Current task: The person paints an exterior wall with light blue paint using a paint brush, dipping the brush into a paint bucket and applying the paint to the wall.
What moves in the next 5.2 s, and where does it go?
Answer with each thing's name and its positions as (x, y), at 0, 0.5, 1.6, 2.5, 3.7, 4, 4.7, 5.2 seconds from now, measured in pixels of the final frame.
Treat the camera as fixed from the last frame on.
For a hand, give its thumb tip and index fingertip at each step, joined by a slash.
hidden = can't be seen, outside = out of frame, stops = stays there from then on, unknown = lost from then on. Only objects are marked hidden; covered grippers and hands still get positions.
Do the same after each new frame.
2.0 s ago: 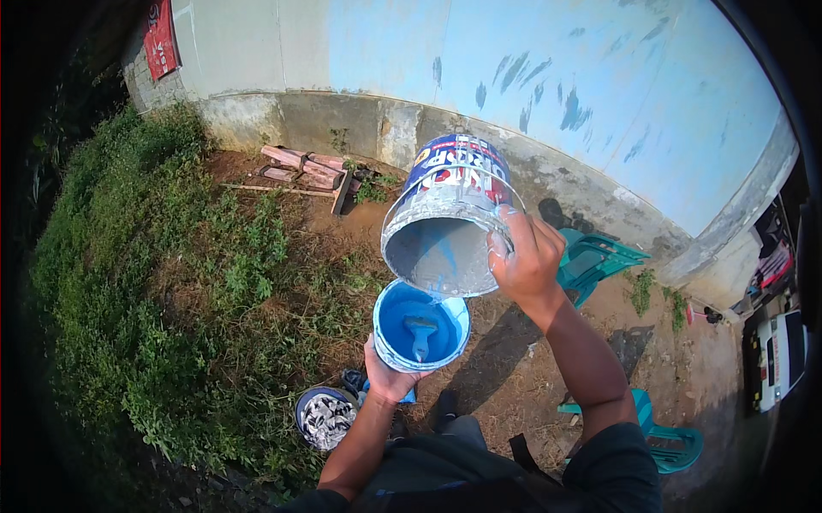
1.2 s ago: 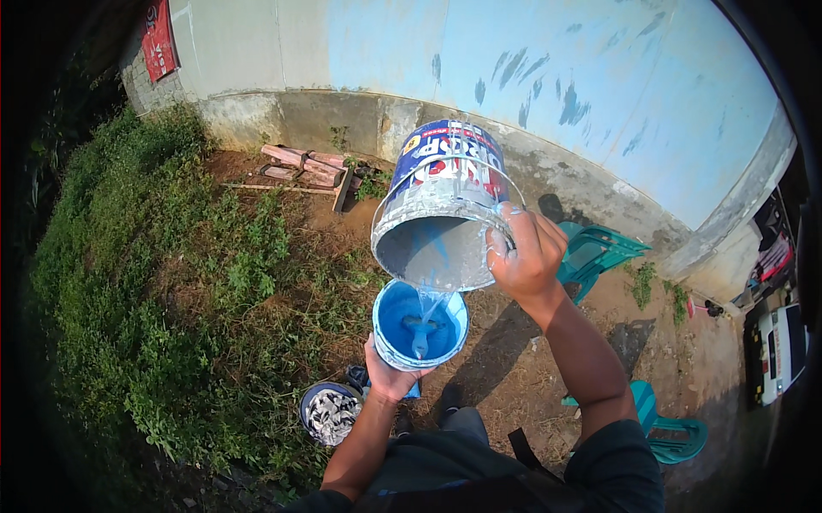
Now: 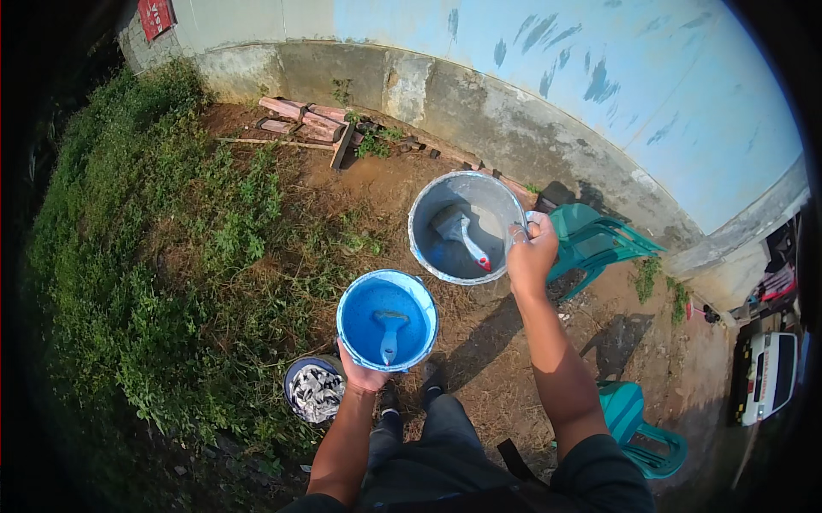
grey bucket with blue printed label: (467, 228) (451, 272) (481, 173) (479, 210) (382, 302) (381, 295) stops
small bucket of light blue paint: (387, 321) (368, 339) (429, 286) (422, 297) (409, 305) (407, 306) (514, 227) (514, 190)
paint brush coated in blue paint: (390, 331) (373, 346) (428, 298) (423, 308) (409, 311) (406, 311) (515, 250) (537, 167)
left hand: (347, 325)/(378, 308) (352, 332)/(371, 319) (377, 291)/(415, 275) (373, 300)/(408, 286) unknown
right hand: (510, 222)/(521, 213) (477, 272)/(486, 261) (512, 232)/(526, 224) (522, 227)/(537, 212) (399, 312)/(408, 304) (436, 259)/(436, 250) (553, 249)/(529, 234) (539, 176)/(535, 165)

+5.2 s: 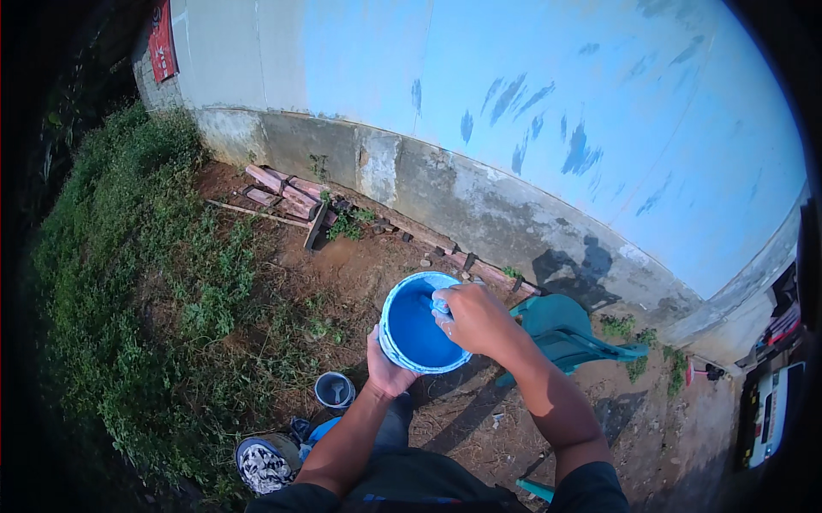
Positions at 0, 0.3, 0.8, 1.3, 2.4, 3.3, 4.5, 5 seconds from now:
small bucket of light blue paint: (425, 323) (431, 264) (431, 218) (431, 186) (438, 115) (475, 102) (485, 108) (454, 105)
paint brush coated in blue paint: (439, 307) (424, 257) (446, 207) (441, 167) (444, 89) (491, 76) (503, 85) (461, 90)
left hand: (379, 321)/(420, 311) (388, 269)/(421, 260) (396, 224)/(427, 217) (400, 192)/(424, 183) (411, 114)/(432, 113) (445, 98)/(470, 108) (462, 106)/(482, 106) (426, 105)/(446, 104)
right hand: (439, 319)/(439, 303) (425, 258)/(420, 250) (452, 215)/(443, 211) (448, 174)/(435, 166) (445, 92)/(443, 90) (490, 75)/(490, 74) (506, 89)/(503, 85) (465, 95)/(462, 90)

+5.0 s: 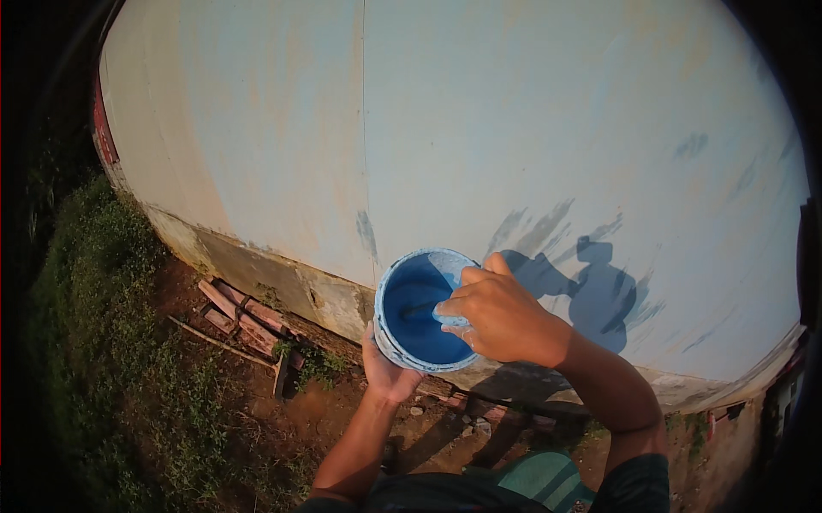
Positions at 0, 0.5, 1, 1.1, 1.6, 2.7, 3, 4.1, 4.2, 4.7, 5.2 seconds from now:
small bucket of light blue paint: (428, 310) (327, 308) (285, 299) (278, 297) (269, 308) (287, 322) (291, 320) (365, 350) (374, 352) (401, 317) (409, 258)
paint brush coated in blue paint: (439, 314) (314, 317) (274, 296) (263, 289) (250, 313) (267, 315) (275, 305) (354, 361) (360, 362) (401, 300) (402, 261)
left hand: (372, 321)/(413, 306) (278, 312)/(313, 298) (243, 317)/(274, 297) (239, 319)/(269, 298) (232, 329)/(263, 306) (251, 338)/(283, 320) (253, 337)/(286, 320) (315, 350)/(356, 340) (324, 351)/(367, 343) (352, 305)/(386, 302) (361, 253)/(393, 248)
right hand: (450, 333)/(443, 315) (310, 330)/(314, 312) (272, 305)/(275, 290) (261, 299)/(264, 284) (247, 328)/(249, 313) (268, 328)/(260, 315) (273, 318)/(274, 306) (342, 374)/(347, 358) (354, 377)/(353, 358) (403, 317)/(405, 300) (389, 271)/(401, 259)

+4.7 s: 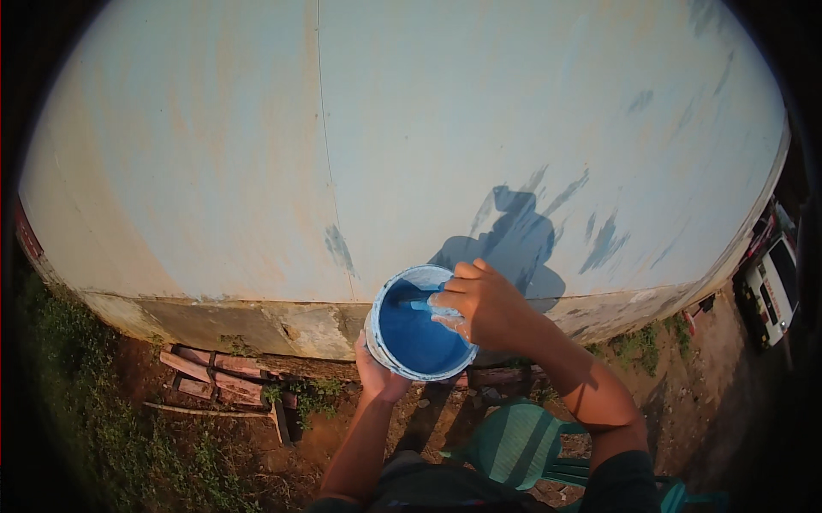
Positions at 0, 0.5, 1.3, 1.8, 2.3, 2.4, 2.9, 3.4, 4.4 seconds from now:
small bucket of light blue paint: (420, 323) (406, 262) (369, 267) (353, 242) (352, 249) (344, 249) (338, 256) (335, 260) (369, 269)
paint brush coated in blue paint: (433, 308) (419, 268) (361, 253) (356, 236) (336, 235) (332, 230) (348, 251) (345, 253) (346, 272)
left hand: (365, 329)/(396, 313) (353, 272)/(385, 256) (315, 286)/(354, 263) (309, 268)/(349, 246) (307, 270)/(344, 248) (305, 268)/(342, 246) (303, 271)/(333, 250) (304, 275)/(336, 256) (322, 281)/(353, 263)
right hand: (441, 323)/(436, 306) (411, 283)/(416, 267) (362, 268)/(354, 254) (344, 250)/(355, 236) (330, 247)/(330, 234) (333, 243)/(332, 229) (352, 259)/(348, 246) (354, 261)/(350, 245) (341, 280)/(343, 269)

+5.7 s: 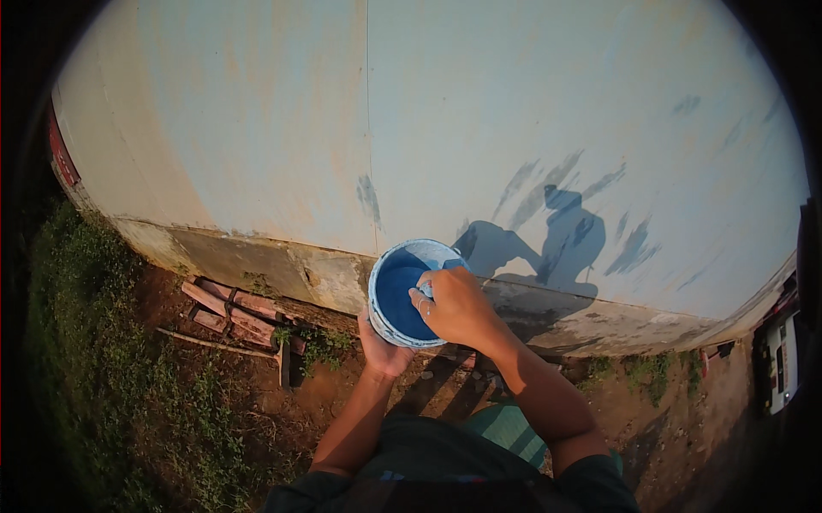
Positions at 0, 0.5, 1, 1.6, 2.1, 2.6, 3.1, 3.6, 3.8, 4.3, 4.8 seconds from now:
small bucket of light blue paint: (416, 294) (456, 303) (509, 335) (514, 416) (498, 427) (500, 430) (497, 429) (499, 432) stops
paint brush coated in blue paint: (424, 292) (470, 287) (546, 326) (539, 425) (516, 435) (518, 434) (509, 429) hidden hidden hidden hidden
left hand: (366, 303)/(404, 286) (415, 299)/(446, 290) (470, 313)/(499, 322) (500, 384)/(507, 396) (493, 415)/(492, 408) (493, 418)/(493, 409) (479, 426)/(486, 409) (479, 430)/(490, 413) (484, 430)/(493, 413) (485, 447)/(493, 409) (484, 449)/(495, 408)
right hand: (415, 298)/(424, 290) (457, 301)/(460, 285) (539, 325)/(545, 319) (534, 419)/(540, 416) (515, 431)/(518, 430) (515, 434)/(525, 432) (503, 434)/(506, 434) (490, 445)/(492, 443) (496, 450)/(497, 447) (502, 430)/(503, 429) (502, 433)/(505, 433)

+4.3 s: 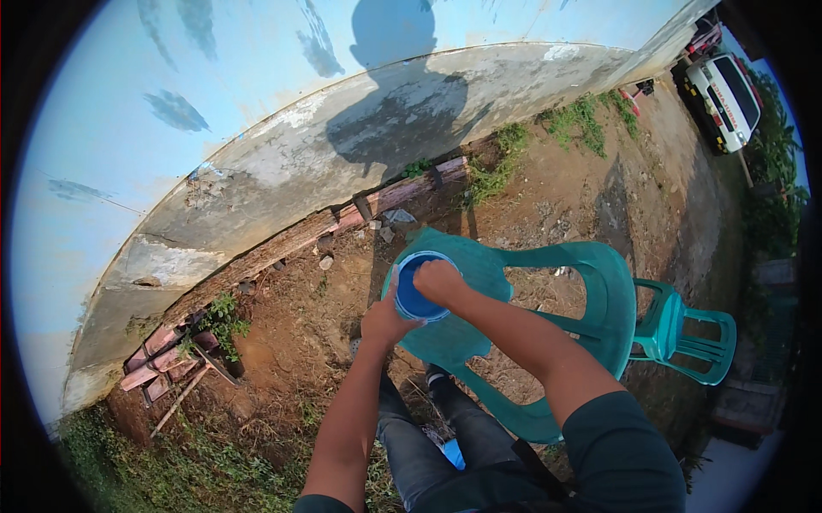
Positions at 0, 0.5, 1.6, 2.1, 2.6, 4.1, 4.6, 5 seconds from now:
right hand: (426, 282)/(428, 280) (431, 285)/(437, 280) (422, 270)/(422, 276) (431, 297)/(430, 292) (428, 278)/(430, 278) (411, 297)/(413, 294) (433, 286)/(435, 286) (424, 282)/(428, 283)

